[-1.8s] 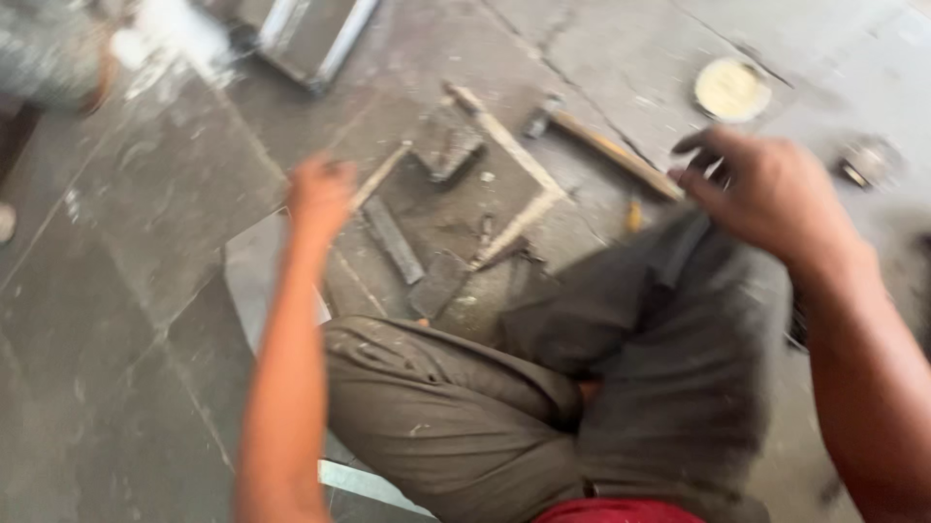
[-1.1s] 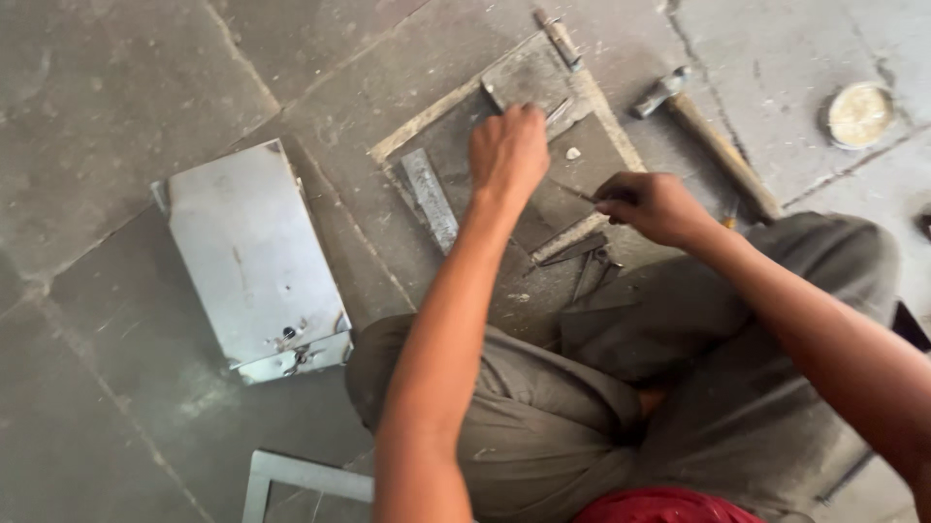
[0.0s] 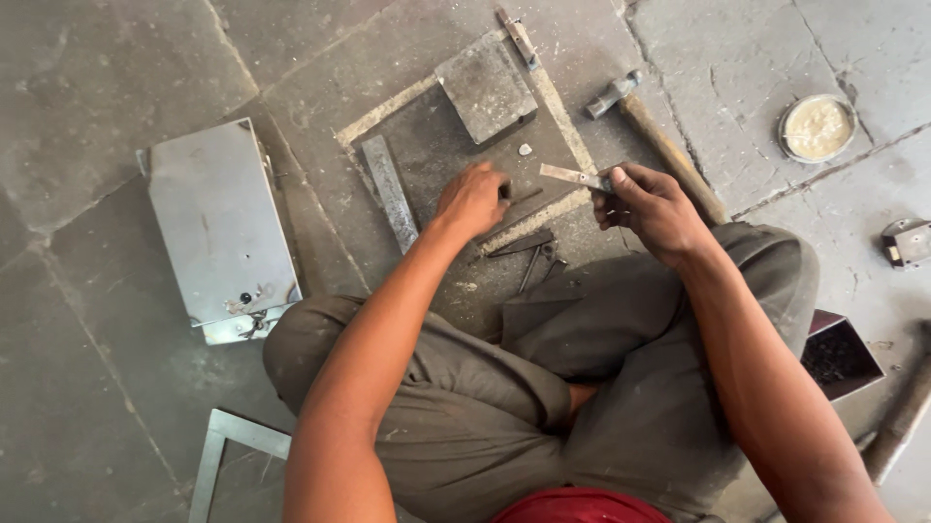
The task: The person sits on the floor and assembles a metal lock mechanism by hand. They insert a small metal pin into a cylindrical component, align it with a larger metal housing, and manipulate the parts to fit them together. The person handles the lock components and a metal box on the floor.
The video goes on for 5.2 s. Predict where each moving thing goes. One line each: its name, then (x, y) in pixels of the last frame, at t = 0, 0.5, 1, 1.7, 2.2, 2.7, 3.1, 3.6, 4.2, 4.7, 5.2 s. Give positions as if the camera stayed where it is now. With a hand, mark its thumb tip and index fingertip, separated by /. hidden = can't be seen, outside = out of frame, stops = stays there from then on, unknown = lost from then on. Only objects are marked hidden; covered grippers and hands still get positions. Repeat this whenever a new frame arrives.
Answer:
flat metal strip with holes: (572, 176) (561, 177) (557, 180) (577, 161) (577, 158) (580, 138) (575, 136) (568, 139) (560, 159) (548, 169) (595, 158)
small metal ring bushing: hidden hidden hidden (545, 240) (544, 210) (543, 175) (537, 170) (561, 175) stops
left hand: (506, 202)/(504, 187) (518, 165)/(531, 162) (540, 180)/(550, 183) (522, 251)/(521, 255) (541, 250)/(555, 228) (552, 175)/(538, 161) (546, 176)/(537, 155) (521, 152)/(518, 152) (547, 136)/(543, 134) outside (197, 342)/(199, 322)
right hand: (619, 169)/(601, 188) (604, 178)/(592, 188) (579, 209)/(588, 189) (607, 165)/(611, 154) (610, 160)/(615, 149) (605, 135)/(611, 125) (605, 137)/(609, 130) (599, 139)/(603, 132) (560, 164)/(564, 154) (576, 158)/(582, 150) (615, 160)/(624, 145)

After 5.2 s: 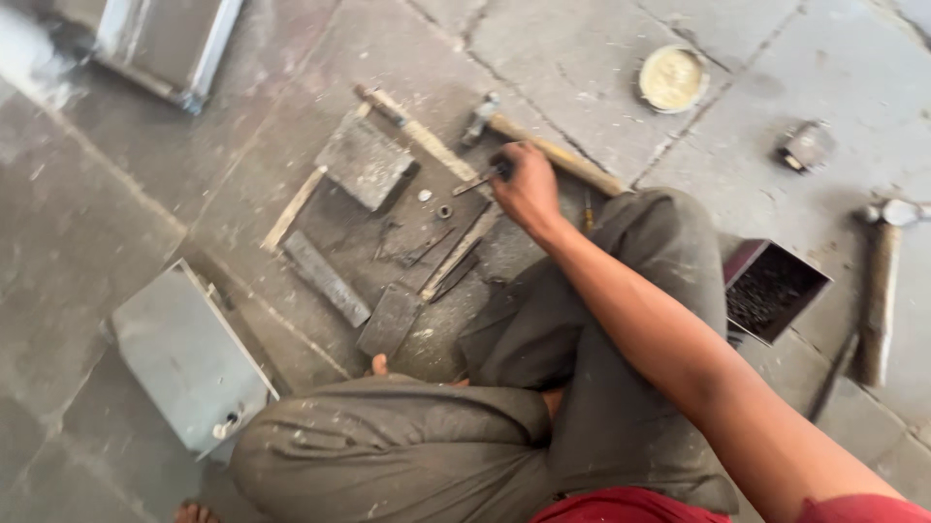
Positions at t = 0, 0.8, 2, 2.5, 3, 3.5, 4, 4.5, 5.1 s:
T-handle tap wrench: (426, 247) (479, 246) hidden (481, 275) (485, 301) (452, 300) (434, 282) (416, 263) (412, 255)
cylindrical metal lock part: hidden (449, 235) (414, 246) (414, 262) (411, 283) (392, 291) (392, 279) (379, 254) (368, 250)
left hand: (125, 476)/(133, 453) (463, 237)/(449, 215) (400, 261)/(434, 235) (415, 241)/(423, 263) (417, 271)/(419, 273) (405, 279)/(400, 295) (383, 236)/(391, 274) (387, 228)/(394, 264) (374, 224)/(383, 262)
right hand: (492, 179)/(495, 163) (481, 220)/(464, 224) (436, 298)/(417, 284) (465, 295)/(456, 274) (447, 317)/(442, 299) (433, 324)/(429, 304) (419, 313)/(413, 284) (433, 294)/(430, 256) (424, 294)/(426, 252)

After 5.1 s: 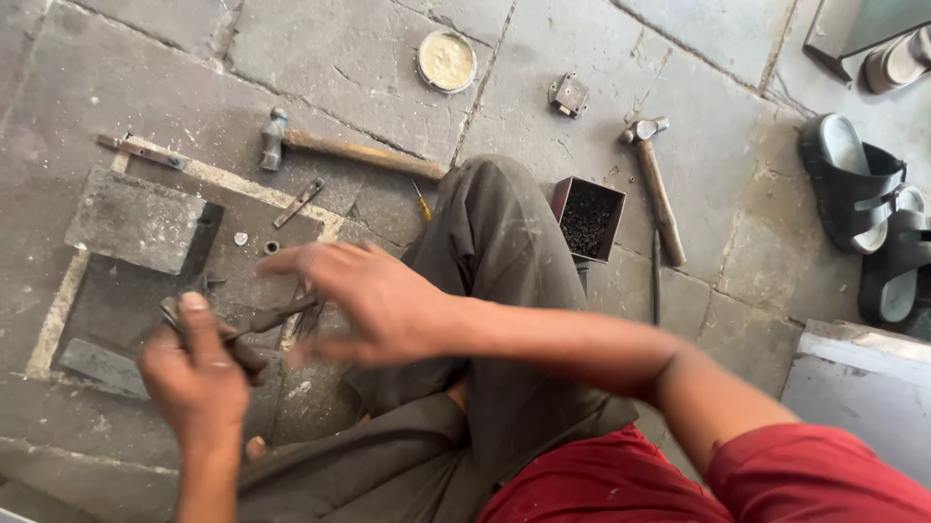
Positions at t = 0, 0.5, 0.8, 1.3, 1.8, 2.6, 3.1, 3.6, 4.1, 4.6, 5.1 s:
T-handle tap wrench: (271, 318) (304, 330) (271, 331) (299, 333) (318, 353) (298, 339) (299, 334) (307, 332) (317, 338) (331, 341) (331, 340)
cylindrical metal lock part: (208, 331) (242, 334) (210, 350) (227, 348) (248, 365) (242, 359) (243, 357) (248, 340) (257, 360) (276, 358) (278, 355)
left hand: (202, 297)/(235, 337) (240, 307)/(245, 341) (207, 315)/(236, 346) (234, 323)/(239, 344) (236, 335)/(259, 368) (231, 327)/(258, 357) (228, 324)/(258, 354) (245, 320)/(268, 350) (250, 329)/(275, 356) (270, 327)/(293, 355) (270, 331)/(292, 357)
right hand: (299, 339)/(281, 295) (293, 310)/(289, 293) (273, 329)/(247, 284) (302, 312)/(301, 340) (306, 325)/(298, 309) (332, 334)/(313, 311) (342, 334)/(317, 302) (336, 301)/(316, 303) (331, 319)/(310, 328) (334, 296)/(323, 331) (326, 303)/(318, 335)

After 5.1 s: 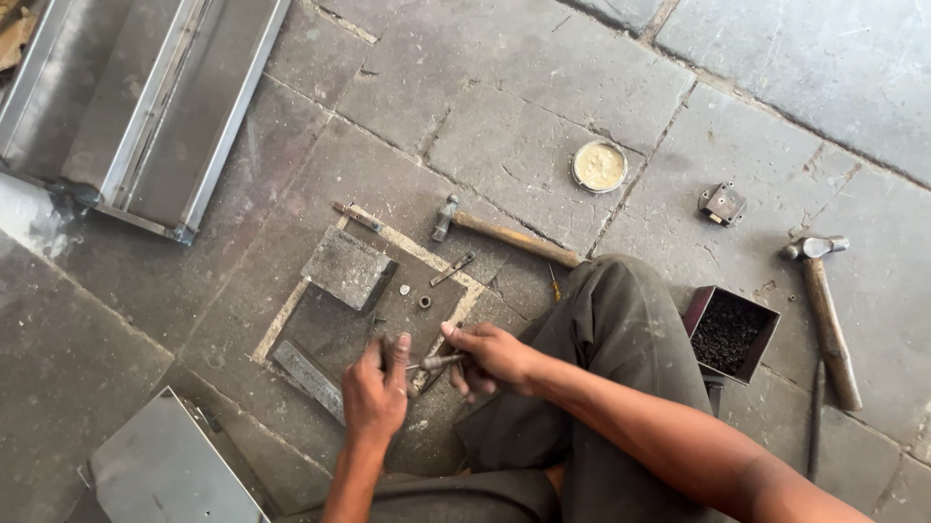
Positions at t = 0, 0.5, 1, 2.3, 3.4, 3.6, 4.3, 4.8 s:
T-handle tap wrench: (435, 362) (433, 359) (433, 357) (415, 357) (427, 351) (433, 348) (416, 345) (428, 340)
cylindrical metal lock part: (394, 360) (391, 356) (390, 356) (377, 357) (383, 349) (390, 347) (380, 342) (383, 332)
left hand: (393, 340)/(405, 365) (389, 337)/(401, 358) (391, 334)/(403, 357) (368, 327)/(390, 359) (389, 331)/(394, 354) (391, 329)/(398, 352) (378, 318)/(391, 350) (393, 312)/(395, 341)
right hand: (438, 331)/(428, 353) (435, 333)/(425, 353) (435, 331)/(431, 354) (445, 377)/(428, 330) (440, 339)/(428, 337) (452, 329)/(437, 318) (445, 348)/(439, 325) (441, 347)/(425, 335)

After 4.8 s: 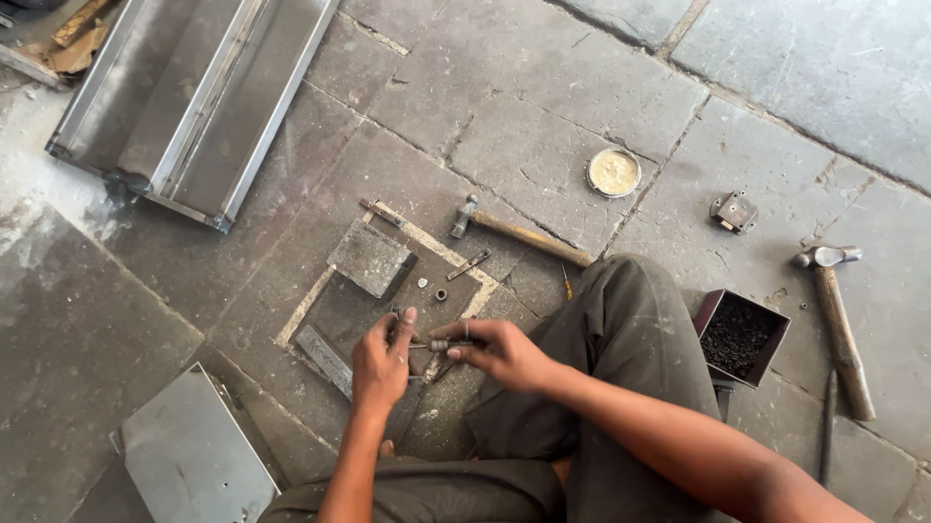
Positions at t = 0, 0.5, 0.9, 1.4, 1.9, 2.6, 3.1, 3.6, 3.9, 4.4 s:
T-handle tap wrench: (441, 344) (433, 329) (427, 345) (386, 379) (431, 318) (441, 273) (447, 278) (460, 286) (466, 300) (460, 307)
cylindrical metal lock part: (399, 337) (390, 323) (370, 333) (359, 347) (401, 299) (421, 275) (426, 285) (424, 292) (429, 300) (431, 307)
left hand: (408, 317)/(409, 347) (400, 296)/(403, 329) (378, 315)/(384, 344) (358, 312)/(375, 348) (419, 294)/(392, 281) (431, 266)/(419, 261) (438, 274)/(428, 270) (440, 291)/(426, 281) (439, 298)/(429, 285) (441, 305)/(437, 288)
right hand: (452, 351)/(438, 340) (458, 346)/(430, 328) (454, 363)/(420, 341) (418, 389)/(379, 369) (428, 340)/(422, 318) (436, 306)/(438, 291) (448, 309)/(454, 288) (458, 312)/(459, 282) (462, 321)/(467, 291) (452, 329)/(449, 314)

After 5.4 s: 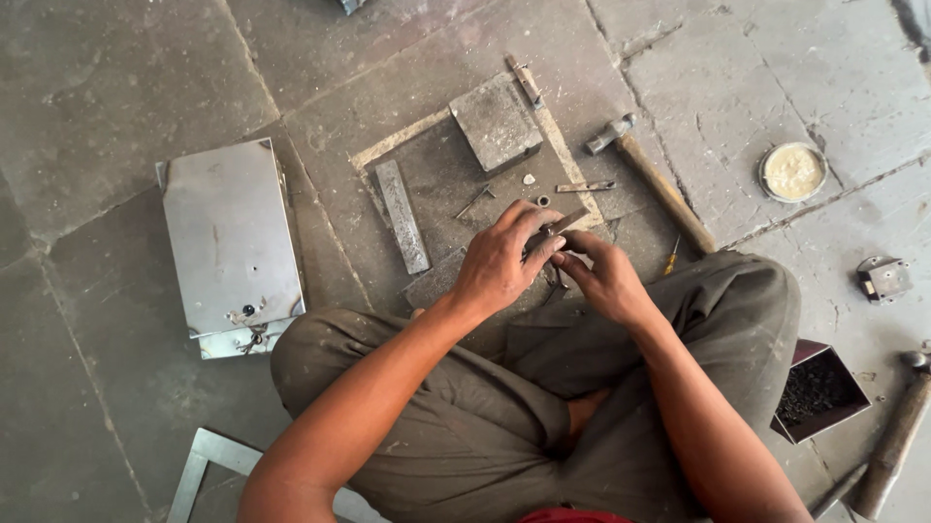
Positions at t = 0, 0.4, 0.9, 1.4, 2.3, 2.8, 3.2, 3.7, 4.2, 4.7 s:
T-handle tap wrench: (560, 254) (570, 255) (574, 256) (562, 253) (544, 256) (640, 221) (578, 240) (566, 270) (533, 227) (491, 241)
cylindrical metal lock part: (543, 237) (553, 246) (555, 245) (545, 237) (512, 217) (457, 176) (473, 187) (479, 204) (494, 217) (476, 234)
left hand: (560, 239)/(555, 217) (569, 255)/(565, 226) (572, 254)/(567, 226) (559, 237)/(549, 218) (522, 213)/(520, 202) (468, 192)/(460, 173) (480, 201)/(469, 187) (493, 202)/(502, 191) (493, 227)/(514, 208) (467, 197)/(520, 213)
right hand: (549, 262)/(554, 235) (560, 255)/(566, 240) (558, 259)/(559, 241) (549, 264)/(559, 242) (537, 270)/(550, 263) (620, 219)/(622, 202) (568, 235)/(576, 232) (557, 282)/(557, 245) (530, 253)/(532, 235) (545, 274)/(510, 244)

